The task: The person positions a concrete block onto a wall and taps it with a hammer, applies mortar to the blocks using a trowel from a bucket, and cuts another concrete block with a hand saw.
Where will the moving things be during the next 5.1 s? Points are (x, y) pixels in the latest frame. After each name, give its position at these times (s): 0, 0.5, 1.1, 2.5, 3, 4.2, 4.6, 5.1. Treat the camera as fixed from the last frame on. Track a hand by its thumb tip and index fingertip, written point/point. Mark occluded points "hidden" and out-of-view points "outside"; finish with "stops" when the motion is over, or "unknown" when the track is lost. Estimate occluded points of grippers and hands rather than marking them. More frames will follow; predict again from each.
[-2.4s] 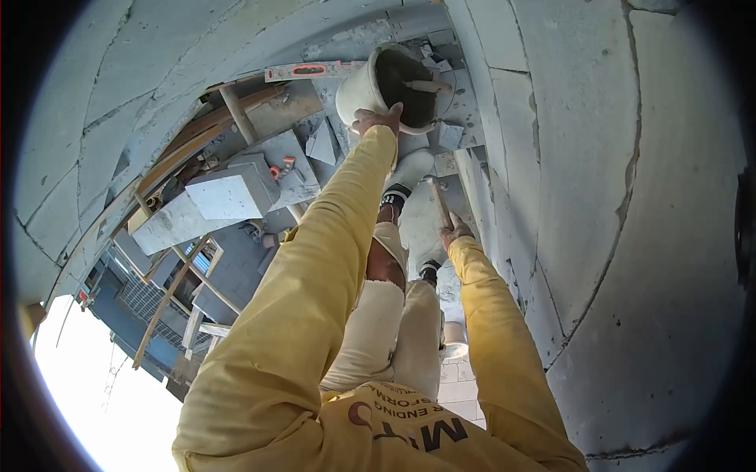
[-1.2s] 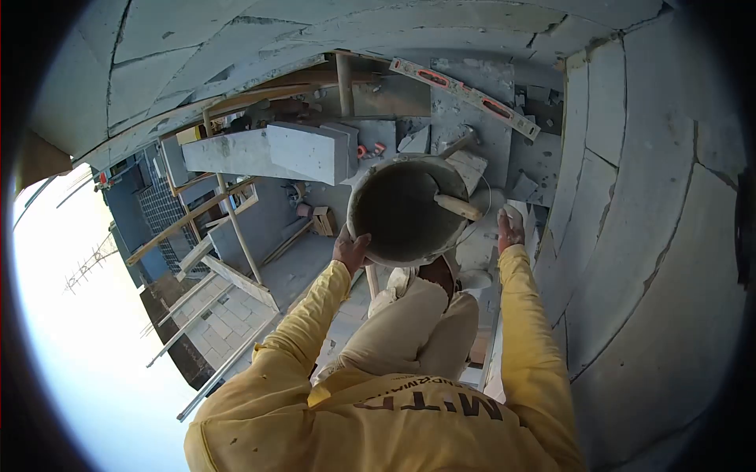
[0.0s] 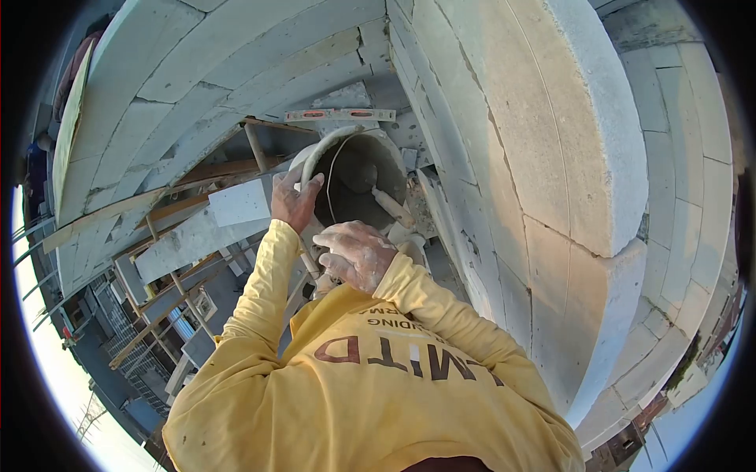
white mortar bucket: (351, 183) (376, 186) (368, 154) (342, 139) (375, 137) (380, 131) (378, 135) (377, 136)
wooden-handled trowel: (372, 189) (401, 176) (440, 197) (553, 308) (590, 248) (539, 307) (619, 321) (543, 300)
left hand: (319, 179)/(309, 163) (334, 161)/(329, 135) (366, 115)/(368, 91) (299, 102)/(294, 98) (328, 103)/(324, 99) (342, 92)/(339, 87) (344, 95)/(340, 89) (340, 101)/(337, 95)
right hand: (328, 262)/(322, 233) (408, 230)/(426, 202) (457, 266)/(472, 231) outside/(584, 449) (563, 390)/(603, 391) (557, 401)/(578, 404) (591, 452)/(614, 434) (612, 429)/(597, 408)

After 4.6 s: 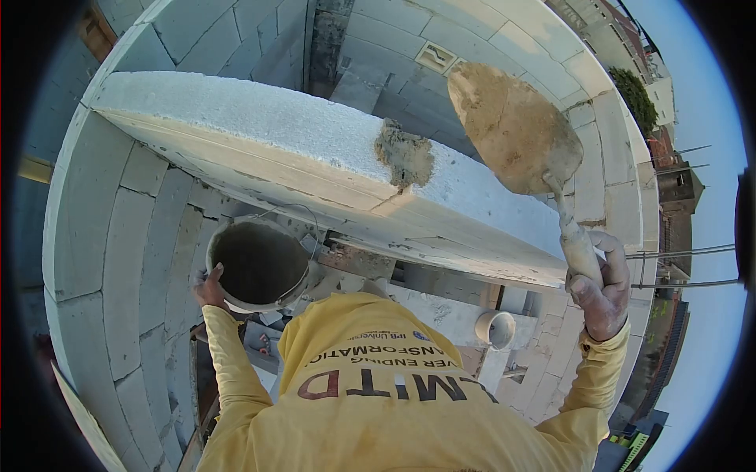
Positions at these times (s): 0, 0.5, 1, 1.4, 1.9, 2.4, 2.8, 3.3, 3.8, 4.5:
white mortar bucket: (260, 264) (261, 266) (255, 259) (256, 264) (258, 266) (257, 266) (256, 267) (258, 267) (260, 274) (289, 278)
wooden-handled trowel: (541, 159) (467, 208) (554, 133) (468, 122) (496, 139) (480, 101) (487, 130) (489, 138) (528, 122) (427, 203)
left hand: (218, 265)/(213, 263) (221, 270)/(216, 268) (216, 262)/(212, 260) (216, 268)/(211, 266) (217, 269)/(212, 266) (219, 269)/(214, 266) (218, 271)/(213, 269) (220, 272)/(215, 268) (222, 280)/(217, 279) (249, 287)/(242, 284)
right hand: (576, 275)/(584, 239) (555, 251)/(536, 251) (617, 225)/(619, 179) (555, 196)/(553, 133) (575, 232)/(576, 163) (578, 197)/(575, 125) (586, 245)/(577, 176) (572, 225)/(559, 170) (584, 214)/(585, 168) (464, 284)/(462, 249)

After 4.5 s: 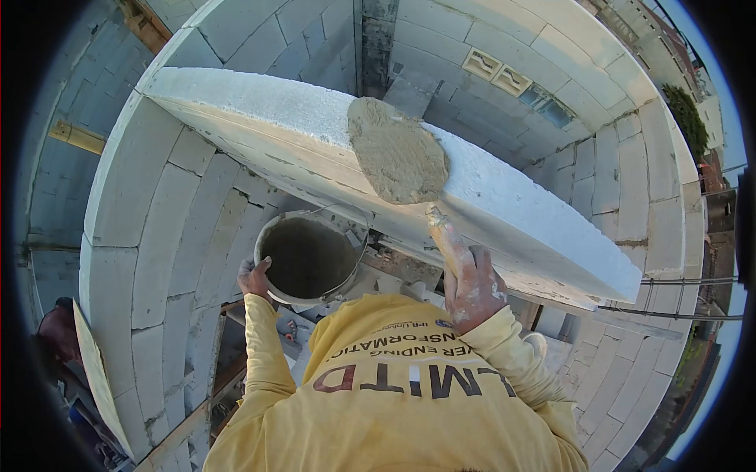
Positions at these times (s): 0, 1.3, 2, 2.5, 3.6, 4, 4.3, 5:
white mortar bucket: (307, 257) (309, 277) (317, 280) (318, 262) (316, 249) (338, 253) (376, 265) (511, 339)
wooden-handled trowel: (418, 183) (431, 224) (445, 236) (455, 194) (478, 172) (599, 267) (506, 343) (516, 373)
left hand: (268, 260)/(262, 256) (272, 285)/(264, 281) (280, 285)/(272, 285) (280, 268)/(274, 267) (284, 240)/(279, 240) (311, 243)/(305, 241) (353, 250)/(345, 248) (510, 324)/(507, 314)
right hand: (456, 274)/(449, 231) (423, 286)/(435, 262) (460, 312)/(465, 277) (517, 238)/(497, 244) (545, 203)/(542, 211) (600, 342)/(600, 319) (507, 382)/(503, 378) (505, 392)/(498, 394)

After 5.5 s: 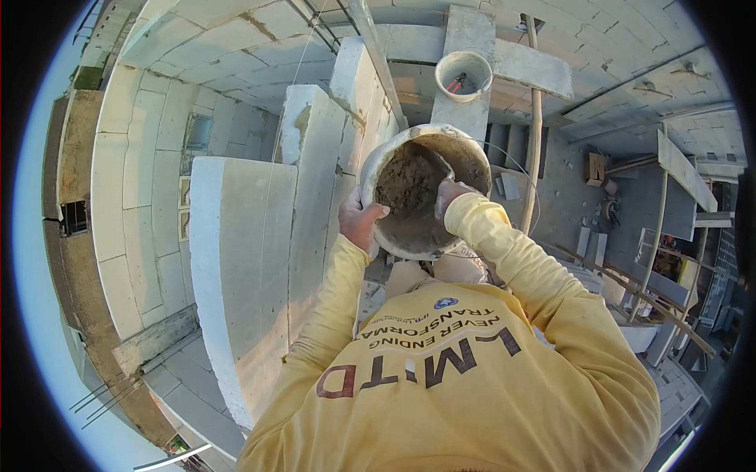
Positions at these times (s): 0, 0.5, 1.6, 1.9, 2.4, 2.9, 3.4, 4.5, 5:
white mortar bucket: (424, 192) (406, 210) (405, 245) (407, 243) (420, 140) (400, 137) (402, 169) (420, 140) (425, 129)
wooden-handled trowel: (432, 175) (412, 204) (419, 228) (424, 236) (411, 167) (408, 55) (361, 48) (426, 145) (435, 182)
left hand: (384, 205)/(379, 198) (354, 214)/(348, 210) (372, 237)/(360, 237) (385, 235)/(373, 235) (377, 155)/(365, 161) (377, 161)/(369, 159) (380, 205)/(374, 203) (397, 164)/(390, 170) (408, 147)/(400, 150)
right hand: (440, 214)/(444, 209) (430, 236)/(432, 229) (416, 270)/(419, 268) (435, 275)/(434, 269) (437, 184)/(423, 188) (439, 83)/(436, 73) (385, 61)/(377, 51) (449, 149)/(447, 143) (465, 187)/(461, 188)

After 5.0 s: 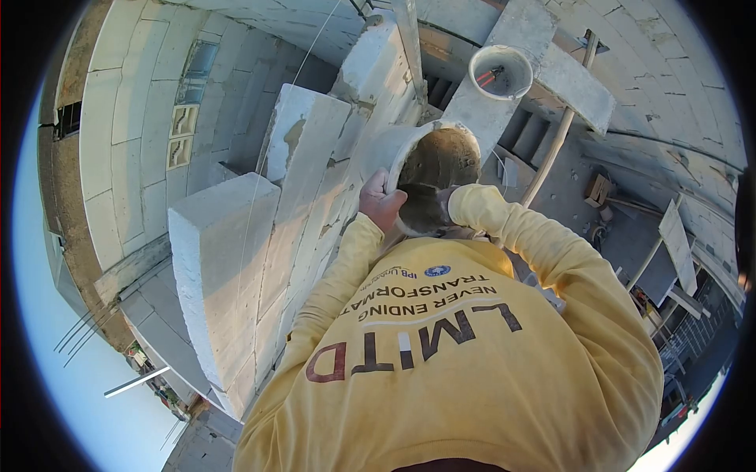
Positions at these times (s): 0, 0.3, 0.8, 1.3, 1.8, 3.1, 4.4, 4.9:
white mortar bucket: (428, 177) (409, 175) (393, 187) (389, 189) (387, 191) (392, 192) (395, 194) (399, 188)
wooden-handled trowel: (425, 203) (418, 193) (397, 61) (372, 39) (373, 38) (390, 52) (393, 56) (395, 59)
left hand: (403, 193)/(394, 191) (373, 199)/(365, 199) (363, 213)/(357, 209) (363, 219)/(358, 216) (362, 221)/(356, 219) (363, 219)/(358, 212) (362, 223)/(357, 213) (368, 213)/(364, 210)
right hand: (453, 220)/(449, 217) (449, 211)/(445, 211) (441, 99)/(430, 72) (398, 39)/(406, 33) (378, 51)/(387, 41) (395, 75)/(389, 78) (398, 75)/(391, 85) (404, 82)/(395, 92)

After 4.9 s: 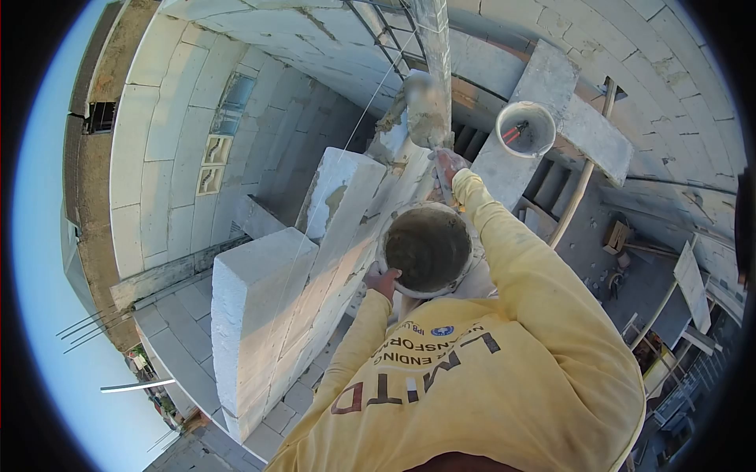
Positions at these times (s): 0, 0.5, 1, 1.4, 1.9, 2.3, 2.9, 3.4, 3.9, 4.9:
white mortar bucket: (426, 249) (429, 249) (437, 244) (443, 247) (420, 239) (413, 252) (417, 253) (426, 250) (421, 254) (419, 254)
wooden-handled trowel: (430, 125) (470, 211) (437, 230) (433, 267) (441, 237) (440, 146) (435, 177) (421, 157) (443, 164) (451, 148)
left hand: (396, 271)/(392, 268) (401, 266)/(394, 267) (414, 263)/(407, 261) (418, 265)/(411, 259) (396, 264)/(390, 258) (394, 277)/(386, 269) (398, 282)/(393, 279) (406, 276)/(399, 273) (403, 281)/(395, 278) (401, 281)/(394, 278)
right hand: (438, 150)/(428, 157) (489, 242)/(491, 234) (452, 246)/(456, 241) (447, 279)/(447, 273) (462, 260)/(449, 259) (441, 187)/(447, 170) (454, 197)/(454, 182) (443, 187)/(446, 176) (457, 192)/(461, 180) (478, 170)/(474, 156)

